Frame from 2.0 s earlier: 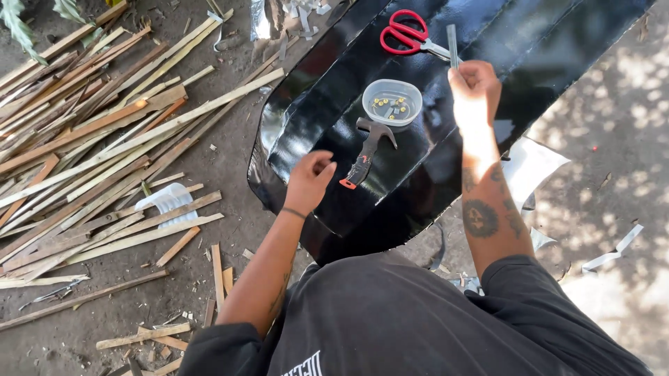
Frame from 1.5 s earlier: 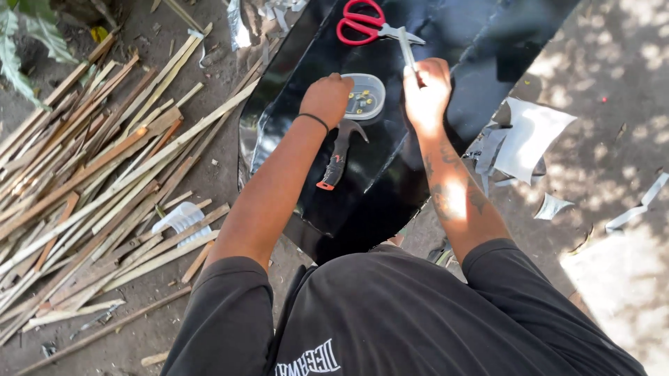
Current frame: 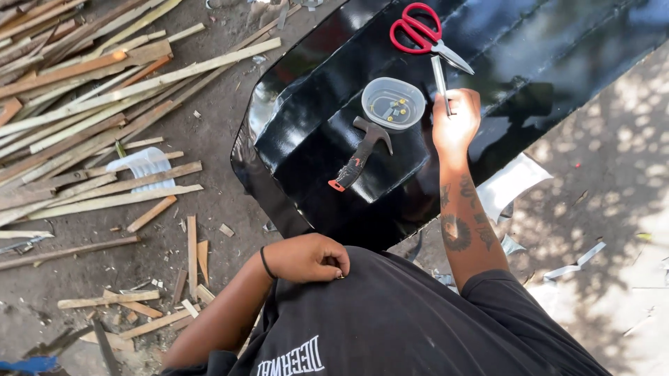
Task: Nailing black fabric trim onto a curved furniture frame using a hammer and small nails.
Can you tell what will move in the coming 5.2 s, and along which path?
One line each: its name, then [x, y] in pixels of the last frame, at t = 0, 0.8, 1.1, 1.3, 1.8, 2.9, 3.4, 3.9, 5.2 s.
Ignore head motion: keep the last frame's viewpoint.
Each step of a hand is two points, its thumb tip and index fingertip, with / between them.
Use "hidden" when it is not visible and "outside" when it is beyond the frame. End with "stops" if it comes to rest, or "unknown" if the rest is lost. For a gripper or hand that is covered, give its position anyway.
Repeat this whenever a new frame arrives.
silver strip of staples: [440, 82] [415, 87] hidden hidden hidden [428, 90] [429, 88] [435, 83] [376, 114]
handful of small brass tacks: hidden hidden hidden [304, 227] [335, 195] hidden hidden hidden hidden
left hand: [342, 273]/[346, 275] [363, 261]/[342, 270] [304, 200]/[304, 221] [302, 198]/[307, 215] [335, 176]/[343, 168] [312, 177]/[325, 175] [304, 185]/[313, 178] [269, 203]/[278, 198] [258, 232]/[264, 230]
right hand: [441, 94]/[444, 98] [409, 98]/[408, 89] [410, 97]/[412, 97] [412, 97]/[415, 96] [408, 95]/[414, 92] [428, 72]/[450, 40] [430, 115]/[438, 102] [443, 95]/[456, 81] [252, 194]/[252, 202]

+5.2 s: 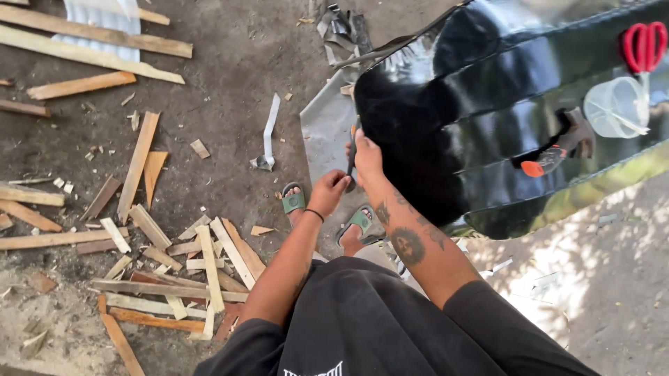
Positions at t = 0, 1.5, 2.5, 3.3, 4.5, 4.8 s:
black fabric trim strip: [351, 162] [364, 154] [366, 154] [369, 159] [368, 160] [372, 179]
left hand: [349, 178]/[348, 178] [356, 152]/[360, 148] [362, 153]/[361, 155] [364, 155]/[363, 158] [369, 159]/[366, 157] [372, 156]/[369, 163]
right hand: [359, 130]/[350, 140] [367, 166]/[359, 168] [368, 167]/[359, 171] [368, 169]/[361, 176] [366, 170]/[362, 181] [372, 204]/[366, 216]

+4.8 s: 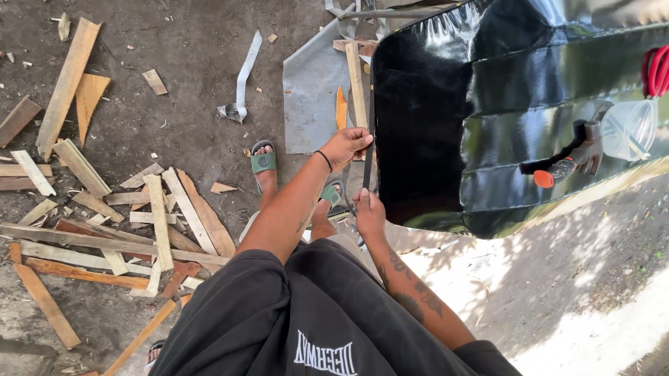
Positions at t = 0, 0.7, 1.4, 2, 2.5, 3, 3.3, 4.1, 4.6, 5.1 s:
claw hammer with black and orange handle: [572, 162] [572, 162] [575, 170] [276, 182] [346, 160] [321, 166] [353, 165] [330, 163] [357, 161] [337, 152]
black fabric trim strip: [369, 162] [372, 181] [371, 183] [370, 183] [372, 185] [372, 186] [374, 194] [373, 191] stops
left hand: [374, 136]/[370, 143] [334, 119]/[340, 130] [562, 192]/[534, 189] [293, 184]/[297, 189] [354, 163]/[359, 169] [331, 169]/[339, 169] [360, 170]/[365, 173] [340, 165]/[348, 170] [364, 169]/[364, 174] [345, 158]/[351, 163]
right hand: [365, 189]/[354, 200] [374, 208]/[369, 222] [365, 206]/[372, 213] [365, 212]/[373, 220] [370, 213]/[377, 217] [370, 214]/[376, 215] [372, 215]/[378, 214] [370, 219]/[378, 223] stops

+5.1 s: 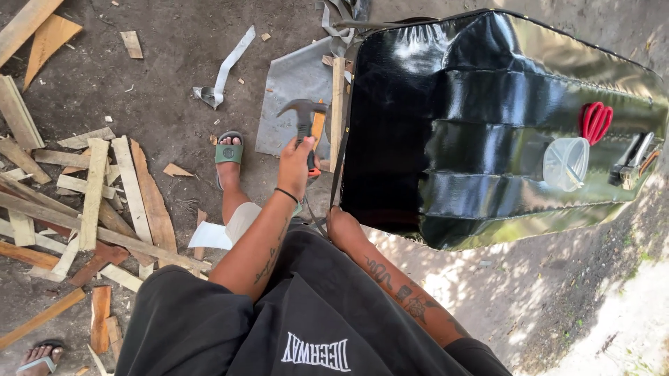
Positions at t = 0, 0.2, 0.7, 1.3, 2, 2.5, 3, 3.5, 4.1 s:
claw hammer with black and orange handle: [304, 129] [321, 139] [309, 131] [311, 140] [318, 143] [313, 134] [317, 134] [319, 131] [449, 166]
black fabric trim strip: [336, 186] [339, 188] [340, 191] [340, 195] [338, 193] [335, 195] [334, 200] [336, 201] [343, 216]
left hand: [311, 138]/[316, 146] [327, 150]/[327, 158] [323, 148]/[319, 145] [320, 160]/[317, 162] [326, 165]/[322, 167] [323, 153]/[320, 158] [321, 156]/[314, 158] [327, 151]/[322, 155] [431, 188]/[416, 185]
right hand: [328, 213]/[333, 221] [331, 214]/[335, 225] [334, 225]/[335, 242] [331, 228]/[335, 246] [329, 223]/[332, 242] [330, 221]/[328, 239] [335, 221]/[333, 238] [333, 223]/[332, 241] [339, 234]/[334, 238]

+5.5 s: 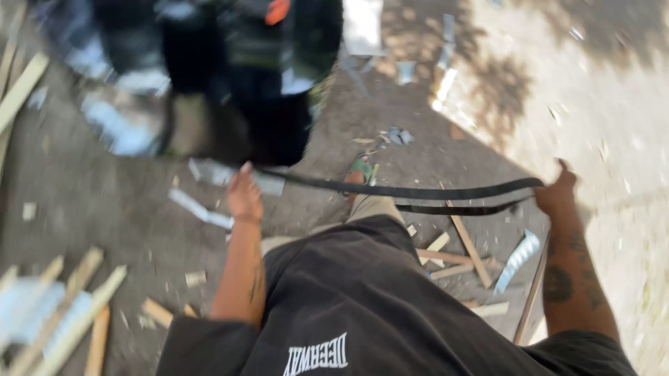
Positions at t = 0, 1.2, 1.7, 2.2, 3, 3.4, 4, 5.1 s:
claw hammer with black and orange handle: [280, 3] [280, 3] [280, 3] [280, 3] [280, 3] [280, 3] [280, 3] [253, 73]
black fabric trim strip: [418, 193] [257, 168] [262, 168] [264, 164] [267, 164] [267, 162] [277, 167] [341, 196]
left hand: [239, 172]/[244, 174] [240, 190]/[243, 183] [251, 169]/[249, 166] [258, 165]/[258, 164] [260, 165]/[262, 165] [263, 157]/[264, 157] [261, 159]/[265, 161] [278, 84]/[272, 88]
right hand: [532, 189]/[550, 166] [266, 171]/[275, 179] [268, 172]/[278, 181] [271, 169]/[282, 178] [273, 171]/[286, 177] [272, 174]/[285, 179] [285, 178]/[301, 183] [299, 164]/[307, 163]

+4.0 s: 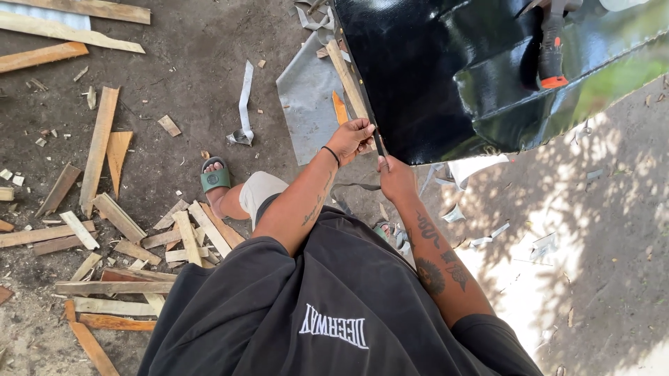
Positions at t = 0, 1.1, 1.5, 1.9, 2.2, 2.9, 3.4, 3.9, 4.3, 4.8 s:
claw hammer with black and orange handle: [552, 42] [505, 77] [343, 157] [351, 152] [344, 155] [328, 164] [356, 152] [339, 151] [439, 70] [565, 33]
black fabric trim strip: [379, 144] [380, 217] [382, 150] [383, 149] [383, 150] [384, 153] [388, 153] [385, 150] [394, 159] hidden
left hand: [375, 127]/[373, 131] [498, 104]/[488, 101] [354, 169]/[352, 168] [365, 162]/[363, 163] [362, 160]/[360, 165] [354, 162]/[351, 166] [370, 163]/[367, 165] [356, 160]/[353, 163] [454, 100]/[430, 94] [491, 26]/[469, 49]
right hand: [380, 156]/[379, 173] [391, 163]/[393, 170] [378, 160]/[388, 173] [379, 159]/[391, 173] [379, 161]/[390, 174] [384, 169]/[398, 174] [388, 171]/[403, 173] [385, 171]/[401, 176] [390, 165]/[394, 180] [391, 163]/[381, 167]

